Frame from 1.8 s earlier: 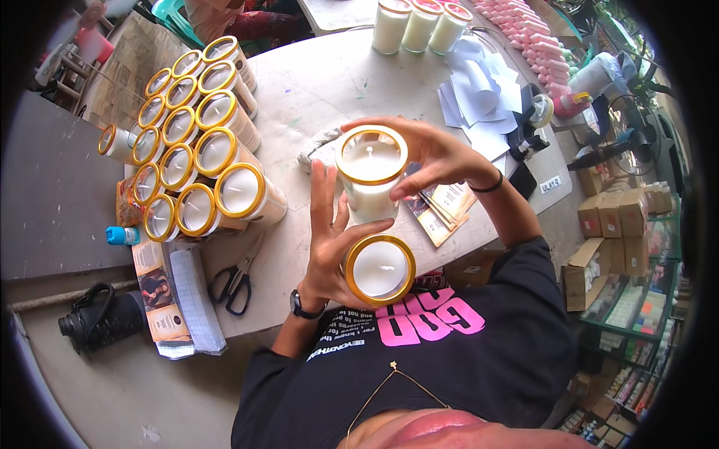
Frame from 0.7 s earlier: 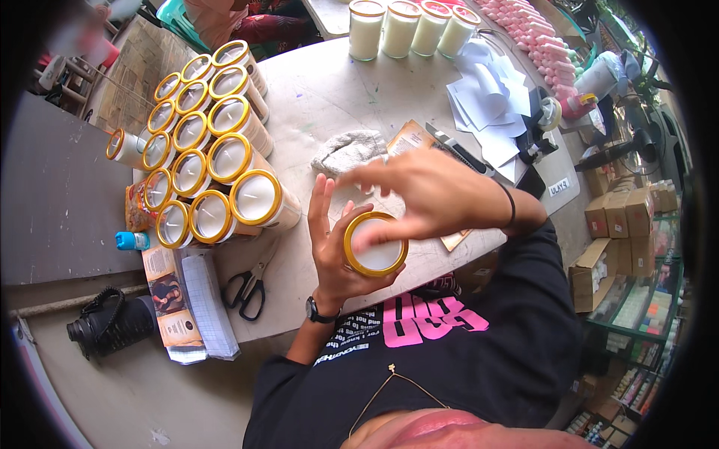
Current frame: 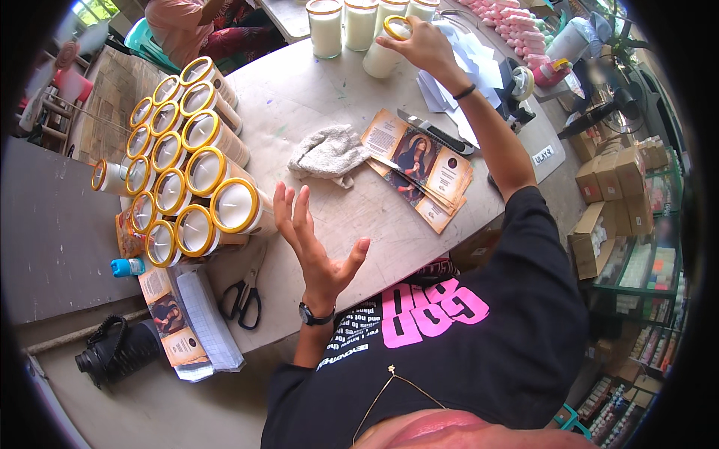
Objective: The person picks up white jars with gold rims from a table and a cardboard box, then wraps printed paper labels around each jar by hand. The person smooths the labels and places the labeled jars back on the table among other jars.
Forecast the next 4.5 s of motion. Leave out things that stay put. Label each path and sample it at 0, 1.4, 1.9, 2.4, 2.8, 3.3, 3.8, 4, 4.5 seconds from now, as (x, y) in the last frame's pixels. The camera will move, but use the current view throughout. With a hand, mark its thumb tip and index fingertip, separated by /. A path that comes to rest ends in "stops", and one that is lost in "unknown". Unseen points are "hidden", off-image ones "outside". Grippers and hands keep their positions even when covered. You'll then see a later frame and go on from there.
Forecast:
white candle jar with gold rim: (385, 47) (432, 34) stops
white candle jar with gold rim: hidden hidden hidden hidden (509, 277) (576, 260) (451, 226) (398, 239) (396, 154)
white candle jar with gold rim: hidden hidden hidden hidden hidden (543, 261) (382, 274) (336, 286) (311, 266)
left hand: (373, 239)/(302, 188) (512, 266)/(526, 256) (528, 273)/(537, 265) (523, 275)/(533, 269) (515, 276)/(524, 266) (511, 300)/(506, 254) (394, 298)/(385, 252) (350, 306)/(311, 252) (357, 274)/(299, 229)
right hand: (378, 42)/(407, 27) (505, 272)/(510, 275) (507, 275)/(516, 267) (508, 271)/(511, 267) (501, 276)/(515, 270) (562, 292)/(592, 267) (483, 241)/(448, 195) (420, 276)/(405, 219) (382, 203)/(389, 106)

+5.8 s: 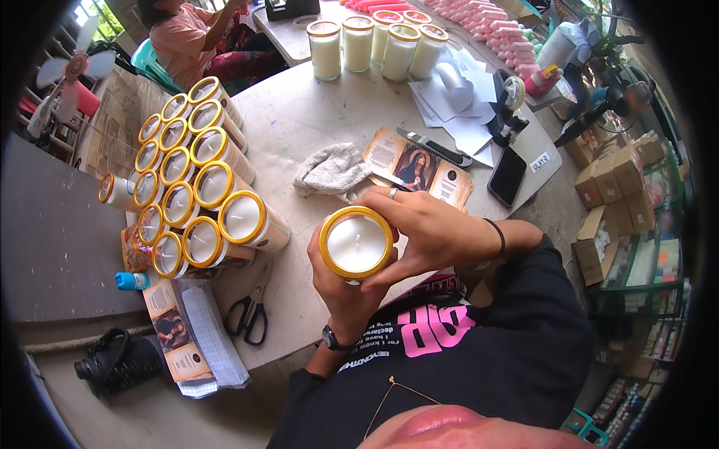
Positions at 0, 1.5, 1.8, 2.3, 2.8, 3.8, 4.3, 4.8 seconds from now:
white candle jar with gold rim: (356, 244) (368, 57) stops
white candle jar with gold rim: hidden (515, 330) (515, 330) (503, 319) (519, 286) (507, 297) (504, 287) (511, 283)
left hand: (398, 254)/(329, 218) (491, 276)/(497, 249) (520, 285)/(526, 268) (517, 292)/(517, 272) (516, 301)/(514, 281) (510, 319)/(510, 297) (508, 313)/(508, 290) (516, 308)/(514, 288)
right hand: (373, 287)/(355, 210) (528, 258)/(530, 254) (510, 295)/(516, 299) (499, 322)/(506, 325) (523, 301)/(503, 293) (505, 255)/(515, 249) (501, 268)/(508, 264) (529, 281)/(547, 275)

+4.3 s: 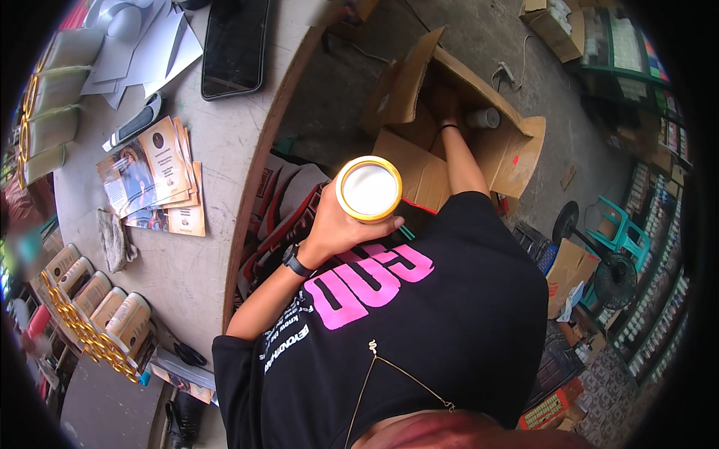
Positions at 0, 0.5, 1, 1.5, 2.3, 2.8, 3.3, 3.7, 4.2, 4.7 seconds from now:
white candle jar with gold rim: (368, 190) (368, 191) (211, 319) (49, 189) (31, 222) (31, 222) (31, 222) (31, 222) hidden hidden
white candle jar with gold rim: hidden (449, 139) (402, 95) (171, 191) (89, 185) (75, 311) (43, 205) (52, 159) (55, 162) (59, 165)
white candle jar with gold rim: hidden (455, 109) outside (83, 168) (30, 181) (56, 261) (59, 128) (64, 101) (63, 109) (62, 117)
left hand: (398, 224)/(388, 181) (402, 220)/(388, 184) (299, 316)/(224, 247) (56, 158)/(46, 184) (123, 319)/(50, 265) (92, 289)/(63, 266) (60, 165)/(44, 199) (80, 123)/(55, 161) unknown
right hand: (424, 88)/(432, 78) (449, 118)/(479, 97) (520, 36)/outside (158, 124)/(121, 157) (91, 135)/(78, 170) (89, 267)/(68, 203) (82, 147)/(65, 101) (90, 118)/(77, 70) (427, 94)/(438, 110) (471, 116)/(497, 115)

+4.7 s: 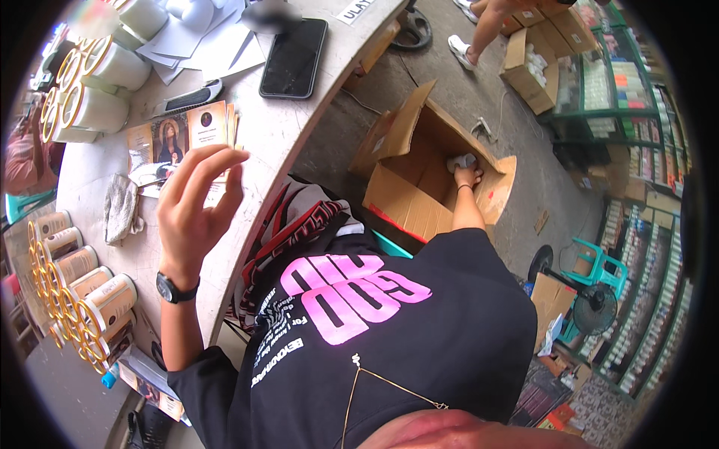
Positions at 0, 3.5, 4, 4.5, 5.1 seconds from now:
white candle jar with gold rim: (462, 164) (77, 166) (77, 166) (77, 166) (82, 162)
left hand: (233, 167)/(240, 156) (129, 216)/(110, 216) unknown

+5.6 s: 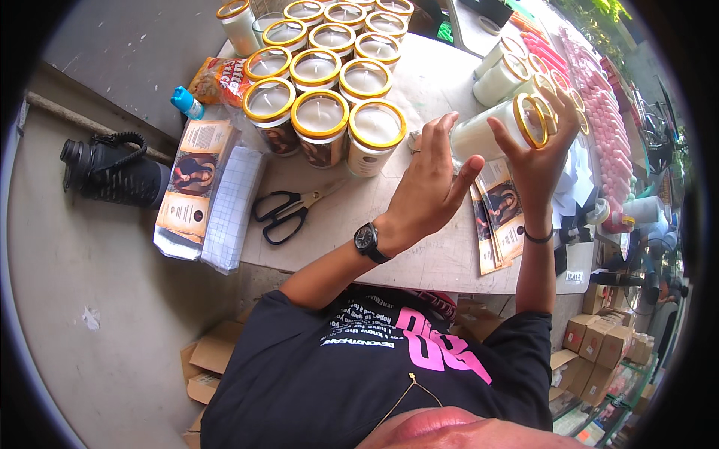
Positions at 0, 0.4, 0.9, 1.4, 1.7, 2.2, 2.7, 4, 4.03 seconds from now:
white candle jar with gold rim: (500, 129) (467, 158) (456, 171) (446, 181) (450, 184) (462, 185) (470, 190) stops
printed paper label: hidden hidden hidden (497, 204) (499, 203) (502, 204) (518, 208) (514, 224) (514, 223)
left hand: (484, 163)/(452, 116) (501, 200)/(477, 121) (496, 189)/(462, 128) (449, 202)/(437, 150) (450, 201)/(435, 148) (462, 200)/(452, 149) (508, 283)/(525, 255) (492, 237)/(499, 224) (492, 237)/(499, 224)
right hand: (490, 120)/(551, 89) (447, 161)/(479, 105) (436, 153)/(467, 113) (498, 195)/(509, 181) (519, 213)/(529, 209) (514, 219)/(528, 221) (533, 231)/(540, 227) (494, 254)/(510, 234) (493, 253)/(509, 234)

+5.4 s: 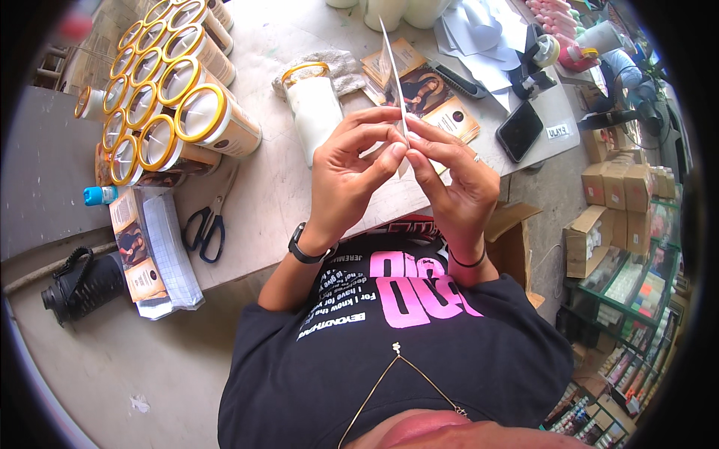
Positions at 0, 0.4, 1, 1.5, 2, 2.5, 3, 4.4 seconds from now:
printed paper label: (398, 95) (403, 112) (365, 146) (366, 151) (370, 156) (379, 159) (468, 130) (319, 107)
white label backing sheet: hidden (426, 136) (612, 155) (481, 33) (485, 11) (488, 18) (488, 18) hidden
left hand: (401, 149)/(403, 138) (391, 150)/(399, 142) (267, 143)/(327, 111) (271, 143)/(328, 116) (279, 146)/(334, 116) (305, 151)/(327, 155) (456, 208)/(443, 190) (302, 150)/(263, 125)
right hand: (409, 156)/(413, 140) (457, 129)/(445, 125) (630, 182)/(627, 163) (449, 28)/(462, 39) (449, 14)/(474, 6) (473, 87)/(476, 72) (466, 178)/(508, 165) (367, 124)/(400, 87)

